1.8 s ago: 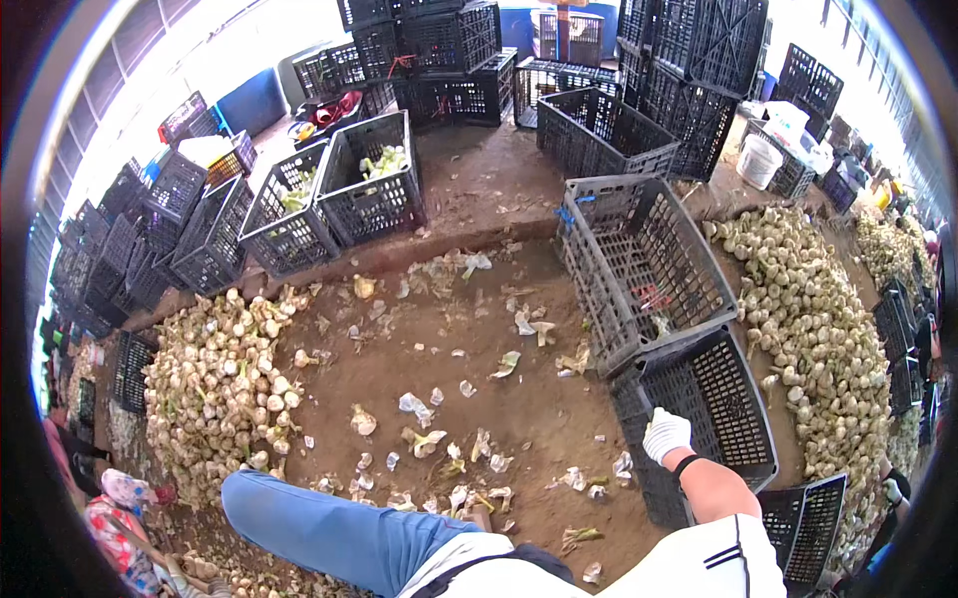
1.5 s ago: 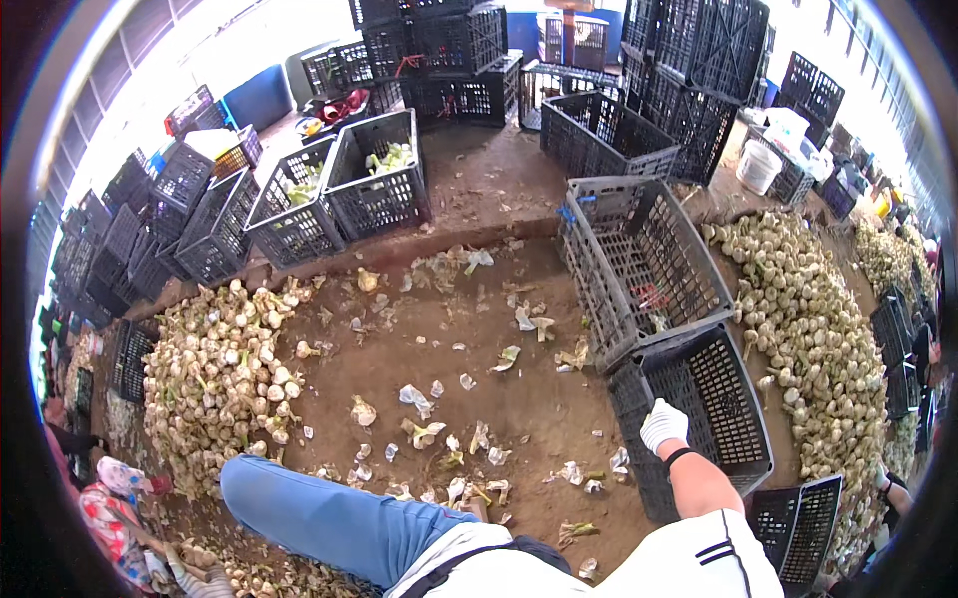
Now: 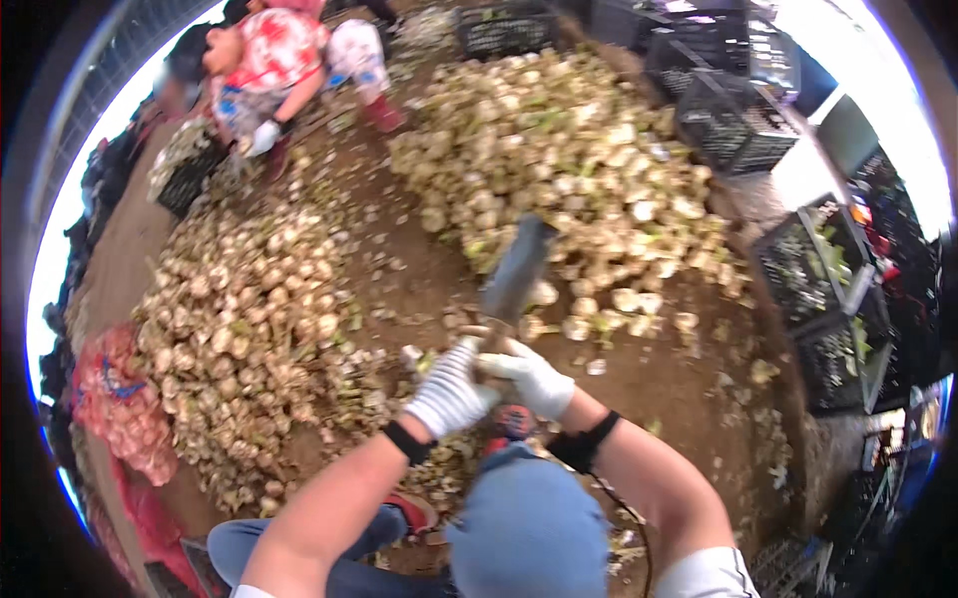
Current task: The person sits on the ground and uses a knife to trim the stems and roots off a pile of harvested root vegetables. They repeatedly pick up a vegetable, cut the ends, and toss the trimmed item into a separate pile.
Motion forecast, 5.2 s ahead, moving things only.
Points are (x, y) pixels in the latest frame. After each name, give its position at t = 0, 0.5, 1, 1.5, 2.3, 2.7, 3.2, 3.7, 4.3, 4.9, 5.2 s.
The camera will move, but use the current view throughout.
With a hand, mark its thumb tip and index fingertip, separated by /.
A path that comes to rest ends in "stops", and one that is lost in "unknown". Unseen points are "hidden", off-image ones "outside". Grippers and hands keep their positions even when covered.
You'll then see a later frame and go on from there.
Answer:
cleaver knife: (512, 281) (551, 367) (549, 381) (551, 379) (545, 386) (437, 441) (431, 466) (471, 452) (500, 400) (470, 387) (484, 391)
large garlic bulb with green stem: hidden (314, 324) (314, 324) (328, 317) (390, 333) (401, 352) (398, 360) (415, 388) (381, 361) (386, 370) (384, 375)
left hand: (508, 384)/(504, 355) (350, 388)/(340, 367) (351, 361)/(347, 334) (334, 340)/(339, 327) (401, 387)/(384, 331) (403, 372)/(442, 363) (427, 382)/(436, 377) (432, 394)/(451, 391) (417, 407)/(395, 373) (417, 421)/(408, 380) (416, 430)/(402, 382)
right hand: (478, 359)/(463, 340) (548, 401)/(549, 395) (551, 415)/(549, 408) (552, 419)/(551, 411) (547, 417)/(547, 409) (490, 417)/(483, 402) (484, 431)/(493, 416) (508, 418)/(507, 407) (504, 420)/(501, 415) (473, 407)/(471, 396) (481, 410)/(474, 405)

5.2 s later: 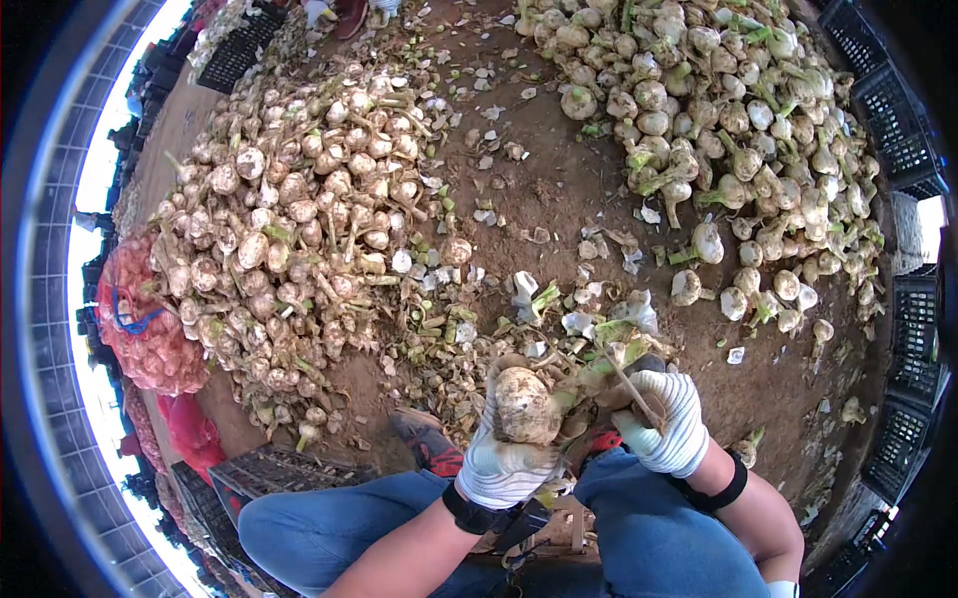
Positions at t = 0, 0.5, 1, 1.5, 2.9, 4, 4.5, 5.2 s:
cleaver knife: (632, 389) (674, 358) (683, 364) (664, 359) (656, 364) (569, 450) (547, 476) (632, 392)
large garlic bulb with green stem: (525, 405) (480, 360) hidden hidden hidden hidden hidden hidden
brownish garlic bulb: (457, 251) (457, 251) (479, 266) (495, 278) (575, 399) (574, 391) (585, 399) (575, 414)
left hand: (542, 459)/(522, 359) (492, 343)/(482, 337) (474, 258)/(479, 227) (518, 304)/(498, 262) (581, 419)/(582, 382) (594, 412)/(584, 369) (609, 422)/(589, 370) (597, 437)/(584, 381)
right hand: (621, 415)/(615, 406) (658, 411)/(658, 405) (658, 421)/(660, 407) (648, 414)/(648, 408) (647, 408)/(644, 403) (647, 432)/(643, 418) (625, 449)/(638, 432) (677, 394)/(679, 388)

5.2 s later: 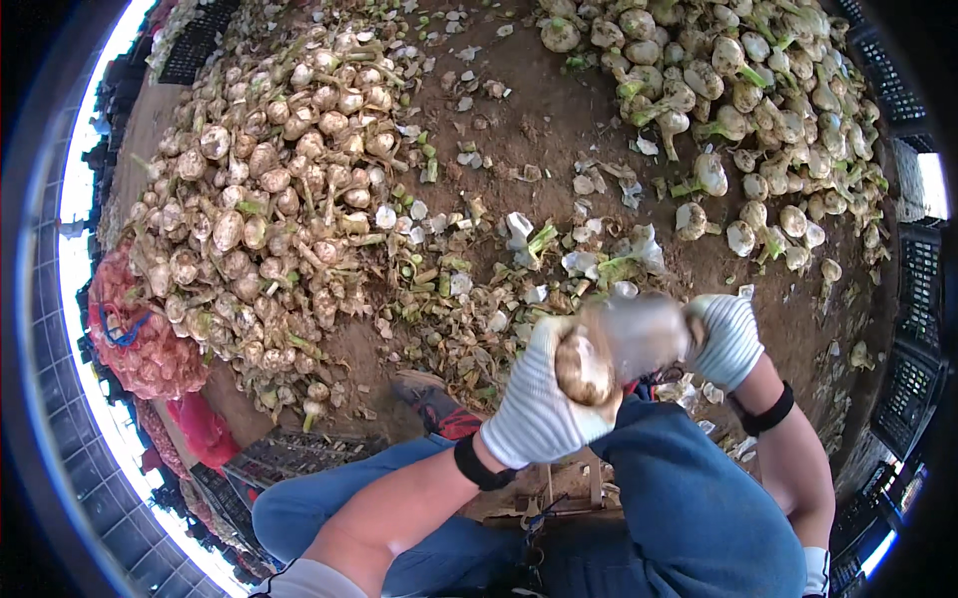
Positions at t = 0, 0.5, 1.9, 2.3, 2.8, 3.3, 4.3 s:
cleaver knife: (641, 335) (576, 430) (669, 324) (639, 335) (686, 338) (669, 249) (579, 350)
brownish garlic bulb: (585, 366) (586, 359) (566, 326) (564, 335) (541, 345) (576, 365) hidden
left hand: (609, 387)/(591, 328) (620, 388)/(587, 320) (603, 374)/(572, 290) (598, 381)/(569, 293) (574, 394)/(543, 295) (597, 375)/(589, 339) (594, 364)/(600, 321)
right hand: (688, 335)/(690, 328) (659, 392)/(657, 373) (669, 353)/(666, 347) (647, 363)/(648, 353) (683, 364)/(675, 356) (653, 352)/(646, 344) (650, 367)/(643, 339)

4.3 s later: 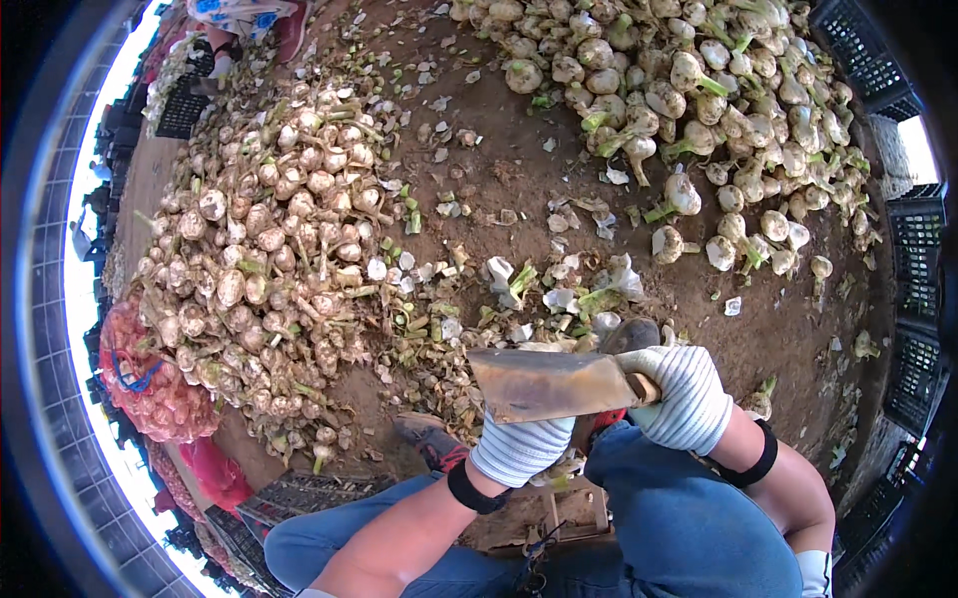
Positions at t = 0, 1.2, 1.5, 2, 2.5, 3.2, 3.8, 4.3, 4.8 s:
cleaver knife: (557, 384) (669, 361) (655, 343) (655, 306) (645, 248) (561, 451) (562, 476) (685, 329) (612, 327)
small garlic bulb with long stem: hidden hidden (336, 293) (439, 331) (628, 374) (567, 387) (577, 408) (588, 442) (591, 418)
left hand: (574, 396)/(575, 356) (510, 279)/(498, 241) (351, 311)/(355, 282) (437, 342)/(439, 331) (623, 422)/(606, 341) (574, 364)/(590, 358) (606, 430)/(595, 382) (617, 479)/(610, 404) (612, 456)/(612, 396)
right hand: (629, 395)/(618, 368) (673, 390)/(668, 379) (669, 385)/(664, 377) (648, 371)/(645, 362) (635, 346)/(627, 334) (639, 412)/(639, 396) (637, 421)/(647, 406) (679, 360)/(683, 350) (611, 410)/(606, 393)

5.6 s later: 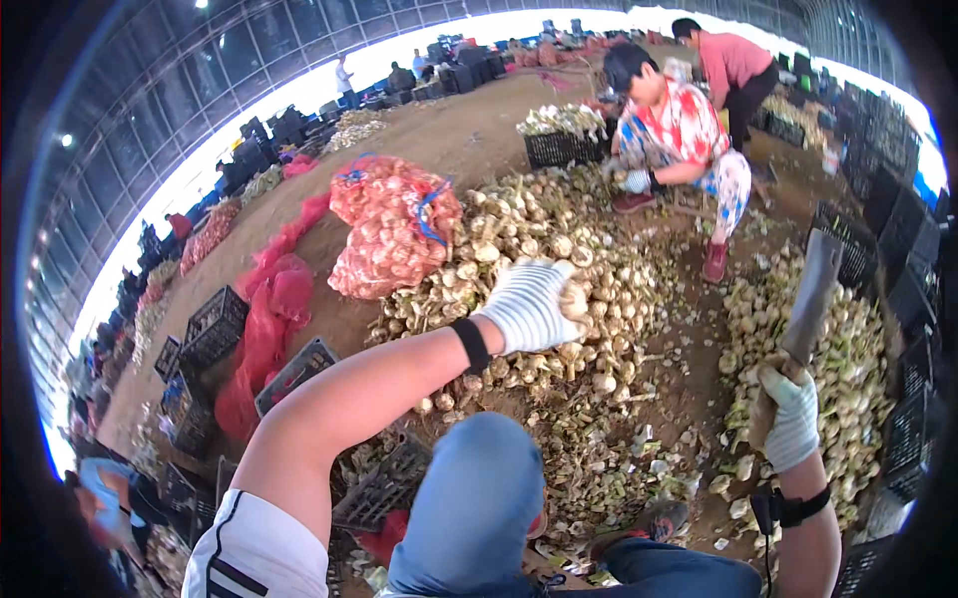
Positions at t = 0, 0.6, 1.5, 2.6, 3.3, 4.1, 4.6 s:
cleaver knife: (810, 299) (678, 407) (626, 415) (663, 492) (691, 504) (585, 490) (533, 480)
small garlic bulb with long stem: (572, 299) (489, 411) (558, 475) (588, 485) hidden hidden hidden
large white garlic bulb with thick stem: (603, 383) (603, 383) (603, 383) (603, 383) (591, 378) (564, 442) (573, 452)
left hand: (574, 321)/(560, 287) (504, 425)/(499, 392) (567, 468)/(576, 468) (588, 489)/(597, 491) (591, 393)/(608, 381) (570, 476)/(578, 427) (576, 462)/(582, 434)
right hand: (760, 368)/(756, 370) (648, 450)/(650, 452) (596, 459)/(598, 451) (627, 517)/(629, 513) (659, 515)/(663, 516) (586, 511)/(595, 500) (580, 497)/(591, 491)

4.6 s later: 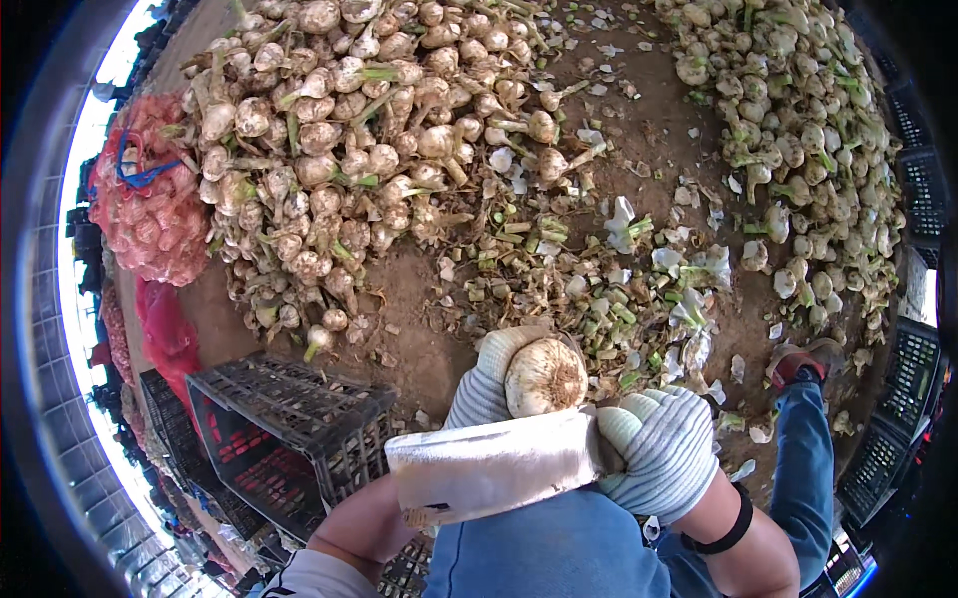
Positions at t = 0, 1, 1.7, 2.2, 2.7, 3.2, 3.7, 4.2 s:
cleaver knife: (501, 465) (659, 353) (685, 302) (670, 357) (727, 303) (752, 296) (662, 373) (712, 294)
large white garlic bulb with thick stem: (545, 378) (542, 387) (564, 290) (573, 290) (559, 308) (544, 303) (533, 300) (581, 323)
left hand: (560, 396)/(544, 327) (589, 437)/(547, 340) (634, 360)/(549, 230) (619, 362)/(562, 242) (625, 383)/(554, 247) (583, 394)/(556, 250) (569, 374)/(544, 242) (631, 395)/(578, 274)
right hand: (596, 452)/(611, 437) (668, 375)/(665, 362) (645, 356)/(650, 349) (649, 392)/(646, 385) (643, 383)/(643, 368) (604, 382)/(631, 346) (648, 404)/(649, 393) (649, 384)/(646, 363)

